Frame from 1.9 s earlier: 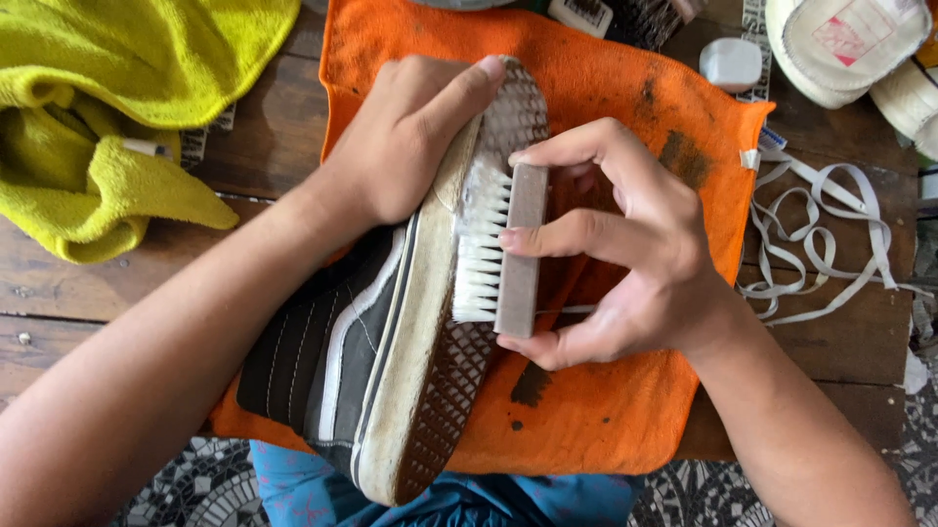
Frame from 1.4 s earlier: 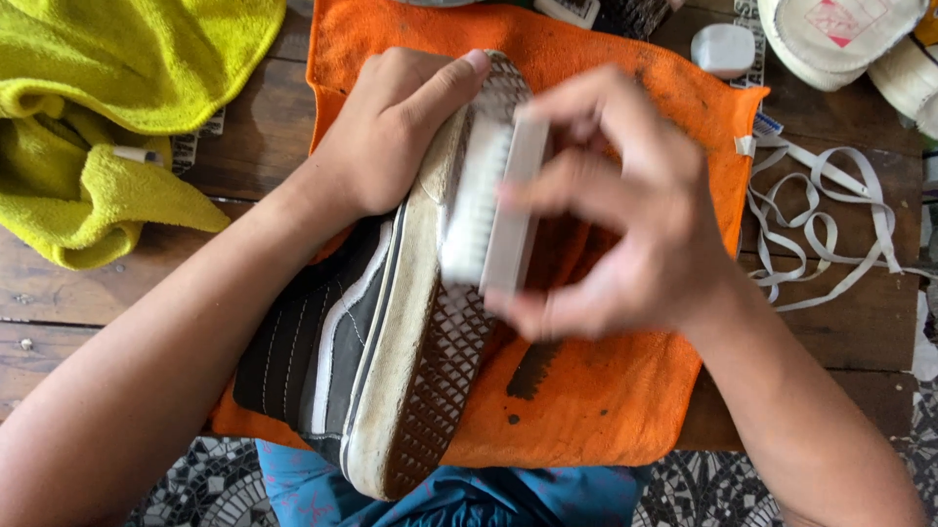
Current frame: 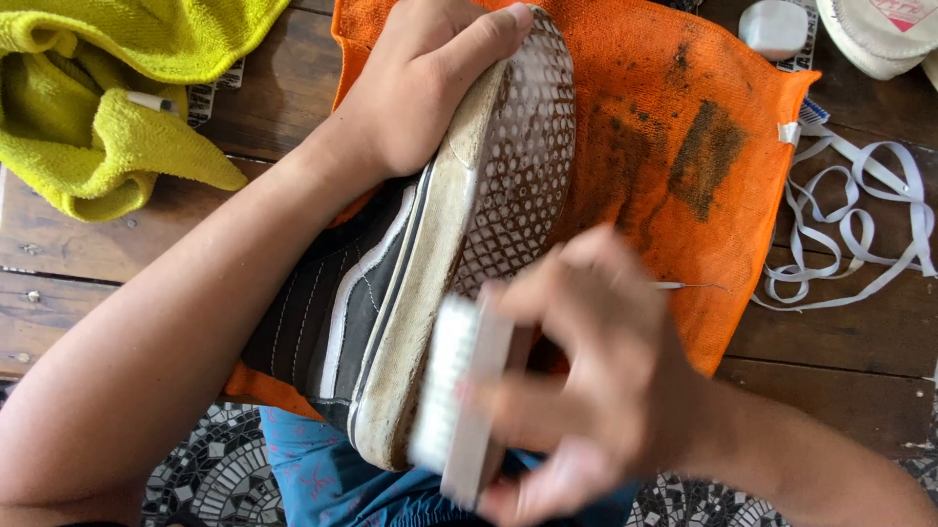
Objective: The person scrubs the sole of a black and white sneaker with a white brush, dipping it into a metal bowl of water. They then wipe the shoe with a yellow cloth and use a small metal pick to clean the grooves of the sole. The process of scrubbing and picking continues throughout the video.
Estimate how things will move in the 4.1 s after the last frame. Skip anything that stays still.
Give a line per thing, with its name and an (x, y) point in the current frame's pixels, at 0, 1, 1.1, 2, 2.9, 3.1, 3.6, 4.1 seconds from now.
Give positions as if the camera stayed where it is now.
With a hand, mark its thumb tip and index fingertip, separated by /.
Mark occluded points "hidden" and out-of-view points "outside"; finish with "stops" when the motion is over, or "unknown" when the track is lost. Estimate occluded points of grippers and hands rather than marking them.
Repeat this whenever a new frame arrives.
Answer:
white-bristled scrub brush: (460, 395) (448, 436) (462, 411) (558, 261) (653, 103) stops
thin metal hooked pick: (660, 285) (660, 285) (660, 285) (660, 285) (660, 285) (660, 285) (662, 269) (653, 158)
right hand: (451, 482)/(468, 376) (480, 482)/(463, 443) (474, 445)/(480, 413) (551, 335)/(595, 241) (685, 184)/(714, 27) (671, 229)/(709, 216) (638, 292)/(658, 282) (638, 166)/(626, 162)

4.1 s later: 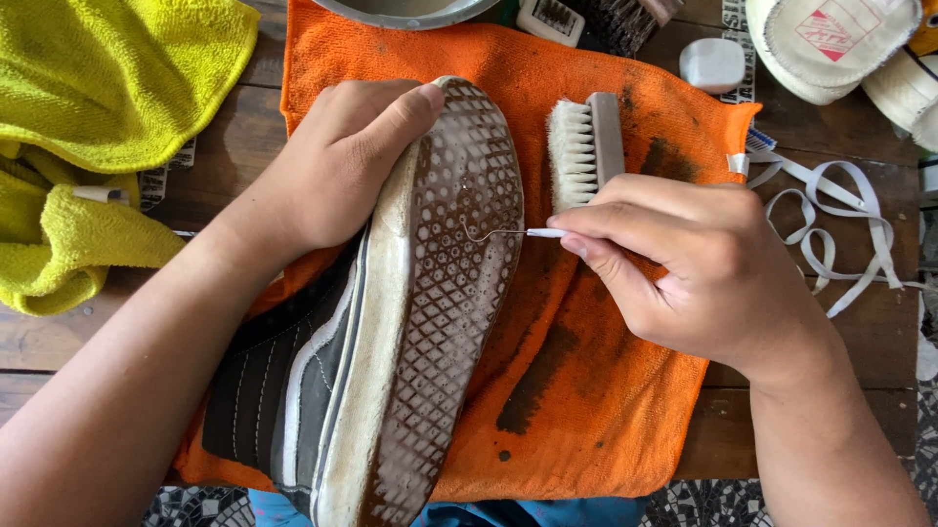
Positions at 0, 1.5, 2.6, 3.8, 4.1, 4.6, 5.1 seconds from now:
thin metal hooked pick: (572, 234) (715, 182) (566, 188) (554, 188) (554, 190) (559, 197) (554, 200)
right hand: (573, 227)/(561, 225) (685, 175)/(616, 182) (571, 178)/(559, 171) (576, 186)/(545, 168) (577, 185)/(545, 169) (579, 184)/(553, 181) (567, 189)/(544, 182)

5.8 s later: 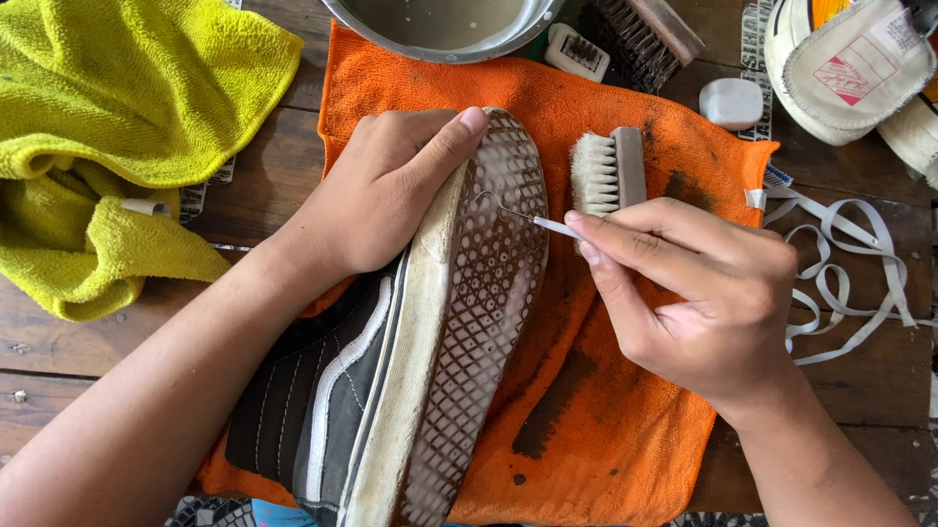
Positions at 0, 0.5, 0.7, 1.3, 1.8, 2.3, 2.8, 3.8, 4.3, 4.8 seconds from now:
thin metal hooked pick: (579, 236) (579, 244) (584, 246) (579, 254) (594, 270) (621, 287) (634, 293) (599, 319) (585, 334) (578, 337)
right hand: (595, 226)/(571, 219) (588, 234)/(573, 226) (595, 233)/(579, 228) (586, 241)/(573, 236) (595, 260)/(587, 258) (614, 284)/(614, 296) (618, 294)/(626, 305) (590, 319)/(598, 328) (577, 332)/(582, 346) (571, 338)/(574, 350)

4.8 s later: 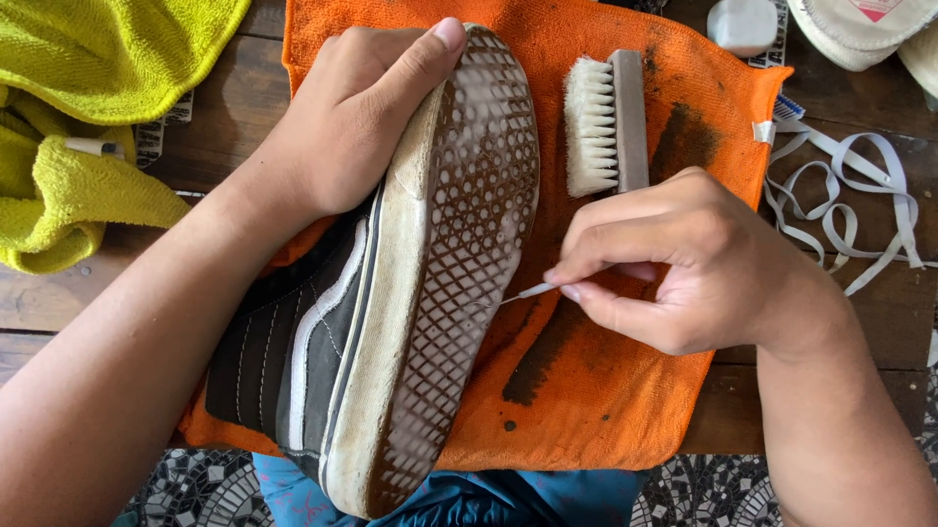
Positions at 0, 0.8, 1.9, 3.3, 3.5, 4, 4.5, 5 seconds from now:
thin metal hooked pick: (566, 278) (596, 257) (616, 246) (660, 219) (656, 209) stops
right hand: (558, 280)/(560, 292) (586, 258)/(597, 272) (604, 248)/(619, 255) (641, 203)/(667, 227) (643, 193)/(661, 215) (639, 194)/(652, 218) stops

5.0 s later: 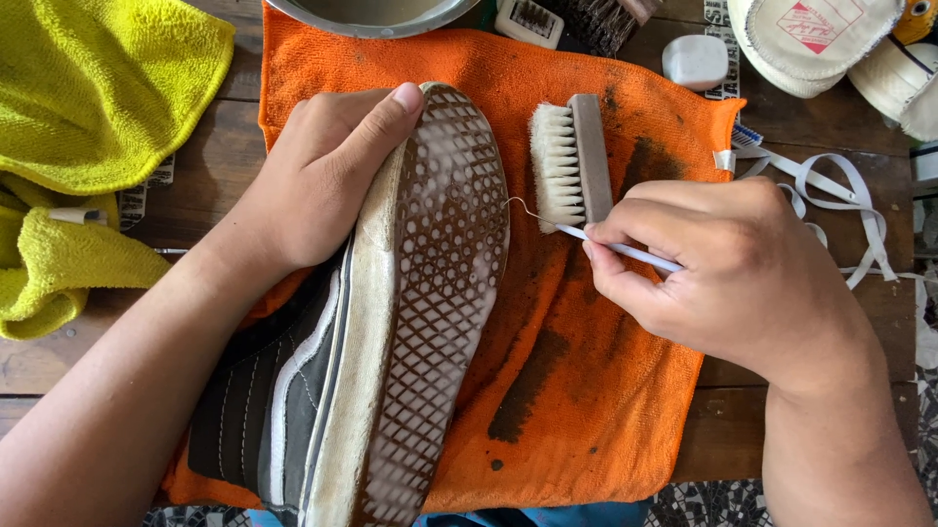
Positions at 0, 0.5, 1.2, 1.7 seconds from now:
thin metal hooked pick: (619, 249) (618, 234) (617, 243) (615, 230)
right hand: (605, 226)/(614, 253) (606, 211)/(629, 241) (605, 220)/(629, 256) (594, 210)/(617, 232)

